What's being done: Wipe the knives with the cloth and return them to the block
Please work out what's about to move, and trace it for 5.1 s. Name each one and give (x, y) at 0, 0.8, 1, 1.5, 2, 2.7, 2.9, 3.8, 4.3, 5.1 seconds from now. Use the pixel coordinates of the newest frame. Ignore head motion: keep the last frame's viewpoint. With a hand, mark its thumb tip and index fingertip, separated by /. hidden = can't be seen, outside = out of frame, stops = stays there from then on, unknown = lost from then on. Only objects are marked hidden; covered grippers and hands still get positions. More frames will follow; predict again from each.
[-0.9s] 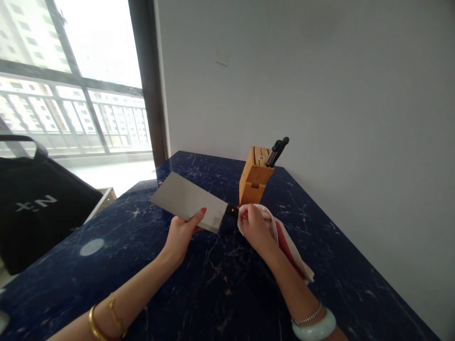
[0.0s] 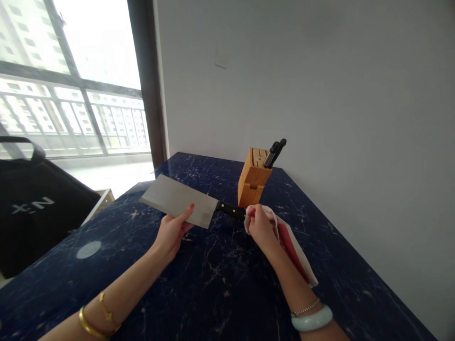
black-handled cleaver: (193, 204) (186, 201) (189, 201) (222, 214) (313, 98) (291, 106) (289, 105) (272, 118) (254, 144) (256, 141)
pink and red cloth: (284, 240) (267, 233) (258, 230) (250, 230) stops
left hand: (194, 208)/(194, 204) (182, 205)/(182, 200) (183, 205)/(184, 200) (207, 213)/(211, 208) (206, 213)/(212, 218) (207, 213)/(210, 235) (208, 213)/(210, 236) stops
right hand: (252, 214)/(251, 214) (238, 221)/(235, 218) (226, 223)/(225, 220) (260, 207)/(255, 201) outside/(366, 45) (317, 45)/(309, 59) (314, 42)/(307, 58) (282, 77)/(284, 86) (248, 134)/(259, 136) (269, 152)/(272, 149)

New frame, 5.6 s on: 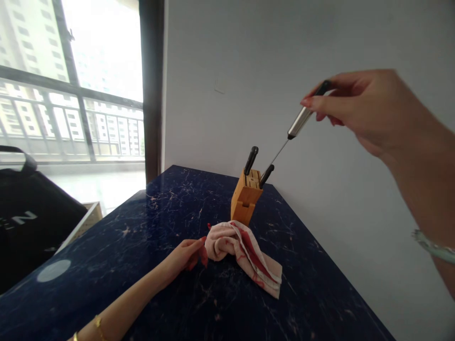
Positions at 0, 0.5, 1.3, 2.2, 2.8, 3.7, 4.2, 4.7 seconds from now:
pink and red cloth: (242, 250) (242, 250) (234, 241) (242, 245) (250, 246) (246, 246) (242, 247) (242, 247)
small knife with steel and black handle: (289, 138) (219, 223) (206, 236) (208, 239) (220, 245) (217, 242) (224, 237) (227, 236)
left hand: (207, 235)/(207, 260) (212, 241)/(228, 241) (212, 241)/(213, 245) (213, 245)/(212, 250) (217, 250)/(220, 260) (219, 251)/(217, 259) (219, 254)/(221, 251) (221, 256)/(221, 256)
right hand: (308, 100)/(301, 98) (234, 243)/(235, 236) (240, 245)/(239, 225) (241, 231)/(234, 223) (244, 229)/(246, 235) (230, 230)/(227, 239) (221, 239)/(218, 234) (225, 235)/(221, 236)

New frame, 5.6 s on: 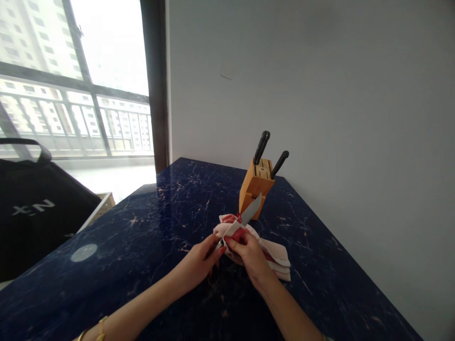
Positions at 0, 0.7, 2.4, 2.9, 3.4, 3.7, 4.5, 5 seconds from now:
left hand: (226, 248)/(226, 247) (225, 249)/(226, 252) (226, 249)/(228, 256) (226, 252)/(230, 248) (227, 249)/(227, 257) (224, 247)/(227, 249) (227, 250)/(228, 258) (225, 246)/(226, 254)
right hand: (225, 237)/(224, 232) (230, 234)/(228, 227) (238, 226)/(234, 232) (232, 235)/(228, 230) (241, 227)/(238, 228) (234, 234)/(229, 230) (243, 228)/(239, 230) (247, 230)/(242, 230)

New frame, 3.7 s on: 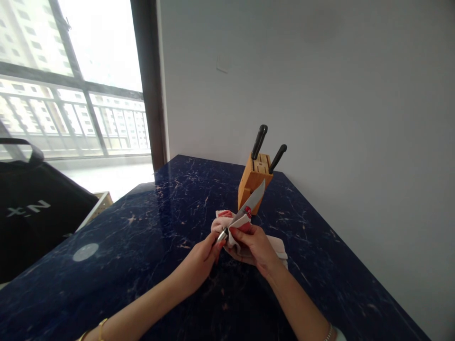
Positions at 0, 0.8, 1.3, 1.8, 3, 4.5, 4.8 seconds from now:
pink and red cloth: (244, 236) (244, 235) (246, 237) (246, 236) (243, 236) (259, 235) (260, 236)
small knife with steel and black handle: (234, 223) (235, 228) (233, 226) (236, 228) (238, 228) (237, 240) (237, 241)
left hand: (223, 242)/(227, 244) (226, 246)/(227, 253) (224, 241)/(225, 249) (225, 244)/(226, 252) (225, 244)/(228, 247) (227, 251)/(228, 260) (229, 252)/(228, 262)
right hand: (233, 229)/(228, 225) (242, 223)/(238, 225) (245, 225)/(241, 225) (246, 223)/(241, 223) (242, 229)/(238, 228) (269, 212)/(268, 212) (273, 211)/(272, 212)

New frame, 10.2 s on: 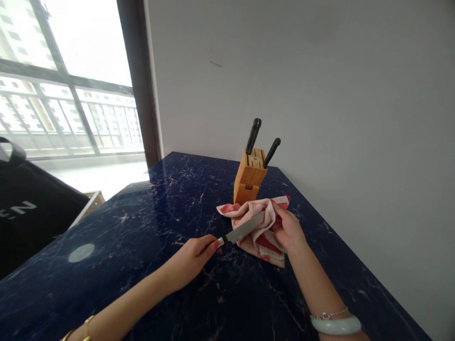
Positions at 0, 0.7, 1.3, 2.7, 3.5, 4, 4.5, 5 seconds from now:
pink and red cloth: (257, 230) (248, 227) (255, 231) (241, 226) (233, 228) stops
small knife with steel and black handle: (233, 236) (227, 229) (232, 232) (228, 228) (231, 222) stops
left hand: (220, 242)/(220, 255) (218, 238)/(216, 250) (220, 241)/(219, 253) (218, 238)/(217, 251) (217, 237)/(222, 244) (219, 239)/(223, 245) (219, 238)/(222, 243) (217, 237)/(222, 240)
right hand: (272, 203)/(273, 204) (256, 207)/(253, 209) (268, 203)/(270, 205) (244, 213)/(244, 218) (230, 228)/(230, 230) (227, 231)/(226, 225) (227, 231)/(225, 225) (227, 226)/(223, 219)

